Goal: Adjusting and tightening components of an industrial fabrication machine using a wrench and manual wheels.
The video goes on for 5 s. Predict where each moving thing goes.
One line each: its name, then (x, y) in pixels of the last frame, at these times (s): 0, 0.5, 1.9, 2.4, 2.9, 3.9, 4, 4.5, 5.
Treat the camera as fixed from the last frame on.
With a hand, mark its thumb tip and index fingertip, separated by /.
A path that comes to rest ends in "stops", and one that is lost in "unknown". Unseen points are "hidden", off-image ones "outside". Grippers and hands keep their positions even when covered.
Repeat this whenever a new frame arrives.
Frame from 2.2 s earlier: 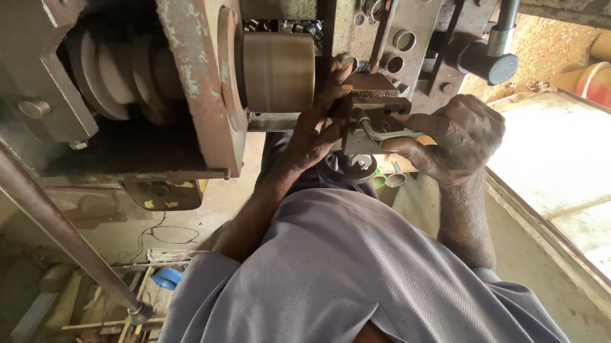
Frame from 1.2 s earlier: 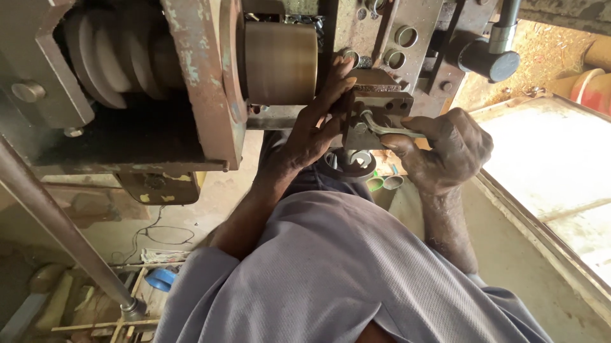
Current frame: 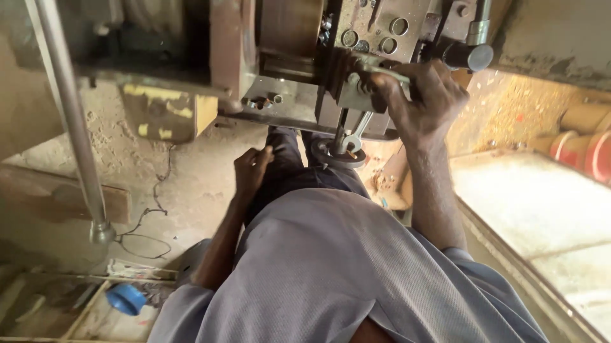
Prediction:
silver open-ended wrench: (364, 122) (364, 122) (364, 122) (364, 122) (364, 122) (364, 122) (364, 122) (403, 139) (343, 146)
left hand: (267, 154)/(266, 160) (258, 210)/(259, 212) (201, 175)/(205, 178) (337, 137)/(335, 112) (401, 54)/(392, 26) (386, 33)/(381, 25) (382, 33)/(381, 24) (342, 64)/(343, 31) (338, 56)/(346, 20)
right hand: (385, 79)/(400, 78) (385, 15)/(397, 29) unknown

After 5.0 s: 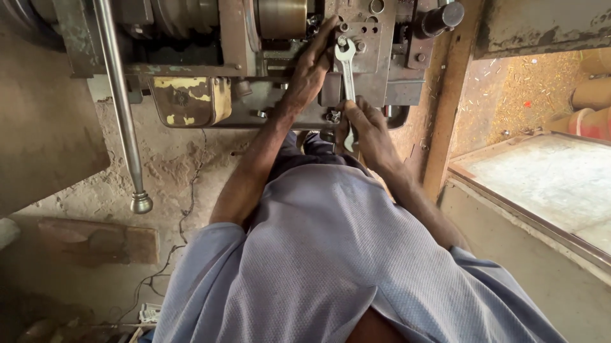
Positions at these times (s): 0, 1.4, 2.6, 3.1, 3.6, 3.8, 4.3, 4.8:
silver open-ended wrench: (349, 93) (327, 90) (342, 91) (348, 86) (343, 90) (342, 91) (327, 88) (324, 83)
left hand: (331, 50)/(332, 19) (330, 56)/(337, 24) (335, 56)/(338, 21) (335, 55)/(338, 23) (334, 59)/(338, 23) (337, 58)/(341, 25) (311, 90)/(337, 23) (307, 87)/(341, 26)
right hand: (352, 104)/(340, 114) (321, 98)/(311, 103) (344, 97)/(335, 124) (351, 87)/(344, 116) (341, 86)/(339, 111) (332, 88)/(335, 114) (309, 84)/(313, 103) (298, 69)/(314, 70)

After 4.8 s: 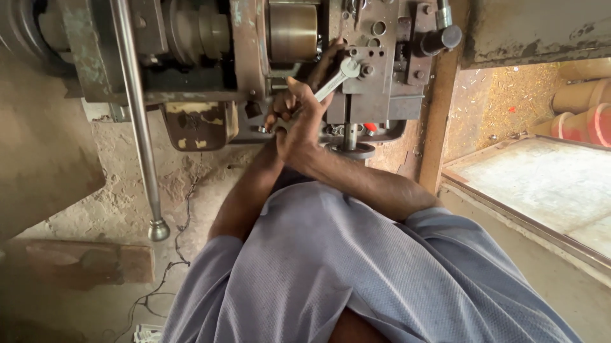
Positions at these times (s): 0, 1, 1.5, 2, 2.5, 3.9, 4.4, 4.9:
silver open-ended wrench: (320, 95) (364, 107) (357, 111) (359, 112) (348, 115) (438, 81) (415, 150) (384, 122)
left hand: (304, 100)/(336, 41) (337, 70)/(339, 43) (337, 73)/(338, 41) stops
right hand: (294, 82)/(309, 82) (364, 99)/(357, 123) (356, 101)/(353, 128) (344, 138)/(358, 134) (329, 133)/(339, 132) (421, 80)/(427, 77) (420, 136)/(417, 136) (370, 124)/(373, 119)

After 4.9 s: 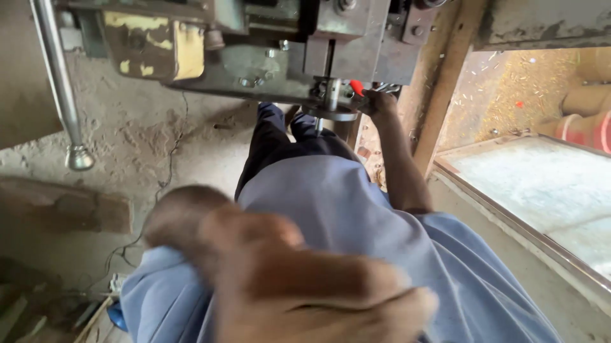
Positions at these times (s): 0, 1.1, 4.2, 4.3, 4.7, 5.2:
long silver lever with knob: (57, 71) (79, 20) (136, 53) (125, 45) (83, 40) (67, 52)
dark steel lever with round hub: outside outside hidden outside (490, 78) (449, 99)
left hand: outside/(343, 277) (96, 107)/(55, 95) (156, 134)/(164, 165) (149, 127)/(157, 159) (115, 110)/(128, 120) outside
right hand: (366, 90)/(370, 86) (410, 56)/(423, 34) unknown

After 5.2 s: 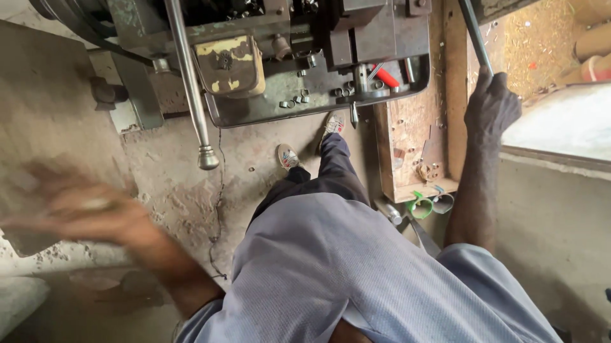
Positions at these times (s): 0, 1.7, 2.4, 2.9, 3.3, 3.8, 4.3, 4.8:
long silver lever with knob: (188, 71) (188, 71) (188, 71) (188, 71) (188, 71) (188, 71) (188, 71) (157, 74)
dark steel lever with round hub: (475, 33) hidden (393, 41) (423, 31) (435, 40) (452, 40) (449, 62) (449, 62)
right hand: (485, 68)/(487, 90) (408, 78)/(409, 93) (401, 97)/(405, 104) (432, 89)/(429, 83) (437, 98)/(441, 95) (457, 94)/(466, 97) (390, 102)/(392, 97) outside

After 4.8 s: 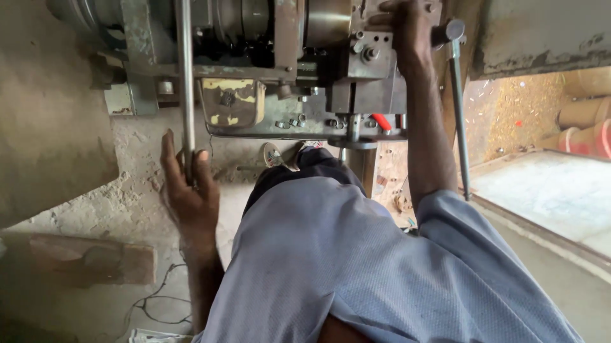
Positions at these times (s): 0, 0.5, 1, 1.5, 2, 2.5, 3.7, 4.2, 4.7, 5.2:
long silver lever with knob: (186, 81) (191, 86) (183, 84) (170, 68) (158, 66) (166, 62) (176, 89) (185, 107) (187, 101) (170, 86)
metal handwheel: (352, 143) (352, 143) (352, 143) (352, 143) (352, 143) (352, 143) (343, 143) (342, 145) (344, 150) (335, 152)
left hand: (201, 154)/(165, 135) (209, 148)/(197, 139) (208, 150)/(200, 141) (212, 162)/(188, 128) (201, 167)/(180, 128) (205, 164)/(208, 126) (207, 150)/(170, 137) (225, 156)/(206, 145) (230, 156)/(208, 144) (214, 160)/(197, 150)
right hand: outside/(394, 4) outside/(357, 8) (324, 121)/(316, 116) (290, 76)/(294, 62) (294, 68)/(297, 63) (297, 162)/(306, 161) (326, 164)/(319, 146) (317, 151)/(319, 150) (316, 152)/(318, 147) (316, 155)/(314, 146)

